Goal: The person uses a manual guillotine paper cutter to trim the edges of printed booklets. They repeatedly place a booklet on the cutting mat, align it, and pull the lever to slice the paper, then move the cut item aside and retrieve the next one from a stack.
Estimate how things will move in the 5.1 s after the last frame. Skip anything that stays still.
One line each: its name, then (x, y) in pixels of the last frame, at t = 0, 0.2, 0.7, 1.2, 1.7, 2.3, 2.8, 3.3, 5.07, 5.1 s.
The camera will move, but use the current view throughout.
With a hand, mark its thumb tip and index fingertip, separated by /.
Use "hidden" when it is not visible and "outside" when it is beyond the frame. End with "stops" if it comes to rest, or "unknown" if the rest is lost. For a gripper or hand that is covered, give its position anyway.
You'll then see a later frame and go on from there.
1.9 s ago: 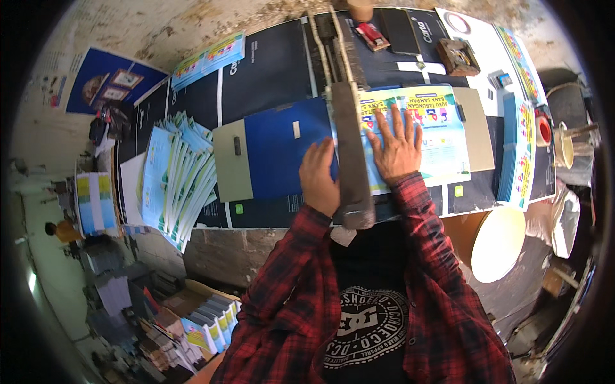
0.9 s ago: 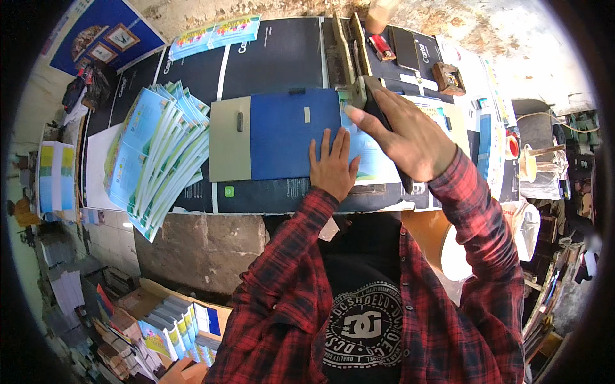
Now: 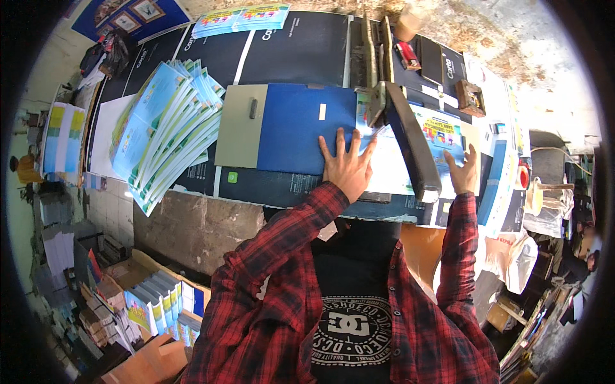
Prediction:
long metal press lever: (413, 140) (413, 140) (413, 140) (413, 140) (413, 140) (391, 134) (413, 141) (413, 141) (390, 133) (389, 132)
blue and yellow printed booklet: (411, 150) (398, 148) (385, 144) (388, 141) (388, 141) (385, 142) (382, 145) (333, 137) (351, 140) (349, 142)
left hand: (366, 163)/(375, 136) (352, 163)/(359, 137) (336, 159)/(341, 134) (344, 156)/(345, 129) (349, 158)/(352, 132) (347, 160)/(350, 133) (337, 140)/(321, 126) (262, 125)/(267, 127) (352, 167)/(337, 135) (352, 166)/(336, 134)
right hand: (443, 151)/(468, 141) (424, 153)/(456, 134) (429, 136)/(462, 113) (434, 150)/(456, 137) (426, 141)/(456, 119) (349, 172)/(372, 126) (409, 158)/(428, 137) (355, 153)/(377, 128) (348, 180)/(370, 131) (350, 177)/(372, 126)

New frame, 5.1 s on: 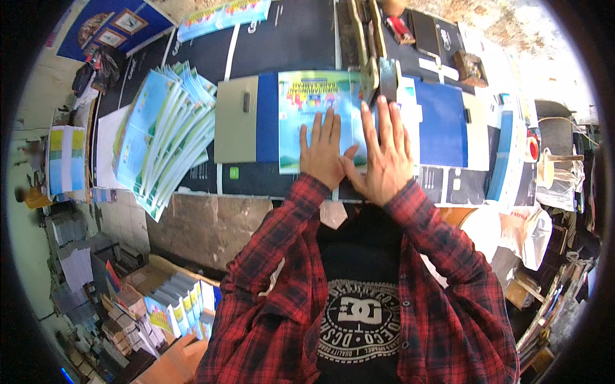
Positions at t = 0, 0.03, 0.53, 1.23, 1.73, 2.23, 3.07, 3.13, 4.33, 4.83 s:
long metal press lever: (388, 110) (387, 110) (411, 114) (411, 114) (411, 114) (391, 112) (406, 113) stops
blue and yellow printed booklet: (351, 122) (349, 125) (353, 124) (320, 124) (319, 120) (320, 120) (64, 124) (80, 114) (145, 119) (148, 126)
left hand: (355, 150)/(336, 119) (354, 148)/(335, 118) (349, 139)/(334, 89) (321, 137)/(303, 90) (355, 157)/(336, 113) (350, 163)/(338, 116) (46, 171)/(42, 163) (62, 159)/(58, 150) (128, 94)/(121, 97) (154, 117)/(136, 117)
right hand: (350, 164)/(367, 110) (352, 160)/(368, 105) (426, 124)/(438, 113) (401, 132)/(394, 118) (436, 82)/(434, 69) (346, 160)/(364, 108) (516, 177)/(505, 157) (513, 180)/(502, 160) (496, 190)/(490, 175) (485, 208)/(483, 193)

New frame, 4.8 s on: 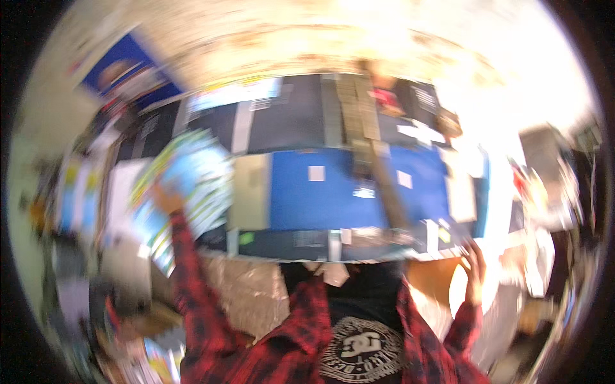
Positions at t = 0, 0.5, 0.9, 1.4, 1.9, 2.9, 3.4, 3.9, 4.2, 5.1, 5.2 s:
blue and yellow printed booklet: (498, 197) (498, 197) (483, 210) (463, 224) (444, 238) (360, 210) (391, 194) (392, 195) (396, 197) (397, 198) (402, 196)
left hand: (179, 176)/(163, 172) (151, 189)/(137, 180) (152, 312)/(140, 306) (385, 304)/(395, 290) (419, 270)/(402, 230) (291, 216)/(288, 207) (333, 187)/(335, 189) (336, 188)/(337, 192) (339, 190)/(340, 192) (339, 199)/(334, 190) (349, 209)/(344, 191)
right hand: (473, 254)/(472, 241) (511, 210)/(506, 215) (480, 183)/(481, 180) (385, 203)/(390, 191) (462, 235)/(469, 222) (384, 217)/(395, 195) (417, 189)/(432, 174) (402, 187)/(418, 172) (406, 187)/(422, 171) (380, 187)/(388, 167) (383, 186)/(392, 165)

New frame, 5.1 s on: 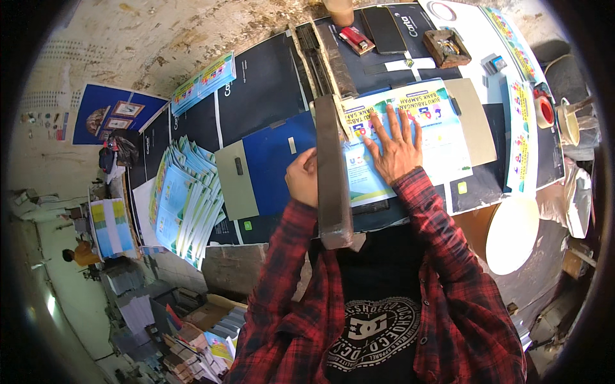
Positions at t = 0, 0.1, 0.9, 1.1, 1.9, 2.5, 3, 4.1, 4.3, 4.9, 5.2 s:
blue and yellow printed booklet: (399, 144) (403, 142) (396, 142) (396, 143) (403, 139) (373, 145) (368, 145) (354, 154) (329, 158) (335, 157) (340, 152)
left hand: (327, 163)/(321, 153) (341, 172)/(329, 152) (360, 176)/(342, 152) (365, 176)/(345, 150) (362, 172)/(353, 148) (336, 175)/(327, 151) (339, 173)/(328, 151) (289, 163)/(297, 163) (262, 170)/(269, 170) (270, 165)/(270, 165) (340, 179)/(318, 155)
right hand: (368, 139)/(372, 113) (373, 136)/(377, 110) (349, 98)/(350, 50) (303, 181)/(314, 117) (443, 127)/(475, 99) (410, 141)/(438, 105) (278, 150)/(280, 73) (373, 163)/(387, 129) (345, 171)/(355, 136) (359, 167)/(366, 129) (366, 160)/(372, 129)

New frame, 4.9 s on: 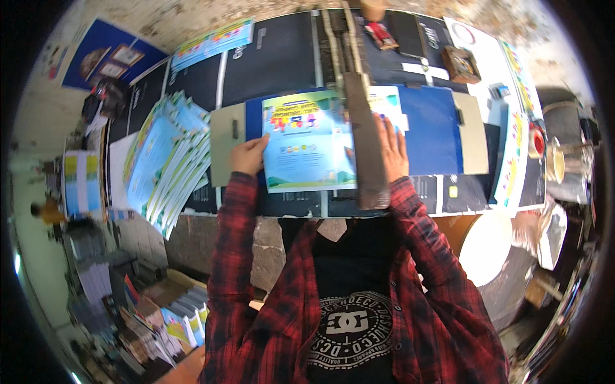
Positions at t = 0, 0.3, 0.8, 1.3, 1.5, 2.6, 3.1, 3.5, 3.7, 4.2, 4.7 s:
long metal press lever: (365, 140) (365, 140) (365, 140) (352, 136) (363, 132) (363, 132) (363, 132) (362, 130) (368, 136) stops
blue and yellow printed booklet: (336, 140) (341, 136) (336, 138) (333, 136) (335, 136) (310, 140) (305, 142) (308, 140) (300, 144) (80, 164) (156, 156)
left hand: (267, 136)/(265, 136) (338, 162)/(320, 134) (341, 161)/(321, 133) (343, 159)/(322, 130) (343, 154)/(325, 112) (349, 176)/(329, 136) (347, 171)/(326, 135) (332, 187)/(323, 143) (298, 187)/(306, 164) (86, 214)/(80, 204) (230, 196)/(224, 184)
right hand: (359, 154)/(373, 119) (363, 150)/(375, 121) (314, 101)/(337, 37) (334, 159)/(348, 96) (411, 76)/(405, 65) (385, 138)/(386, 128) (307, 108)/(349, 39) (322, 182)/(346, 114) (336, 111)/(363, 55) (503, 172)/(503, 148) (545, 180)/(535, 168)

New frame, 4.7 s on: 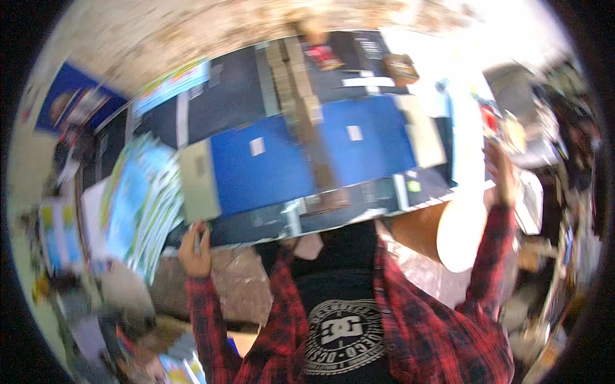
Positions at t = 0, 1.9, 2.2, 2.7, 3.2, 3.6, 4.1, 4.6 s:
blue and yellow printed booklet: (465, 130) (418, 237) (345, 181) (340, 158) (357, 146) stops
left hand: (203, 233)/(195, 222) (369, 257)/(368, 237) (296, 187)/(298, 180) (248, 168)/(254, 169) (274, 158)/(278, 160) (277, 160)/(281, 161) (278, 162)/(276, 161) (320, 180)/(301, 157)
right hand: (499, 149)/(487, 143) (430, 219)/(426, 208) (351, 140)/(347, 121) (328, 150)/(342, 128) (345, 141)/(359, 120) (340, 140)/(354, 118) (317, 146)/(329, 120) (351, 137)/(357, 114)

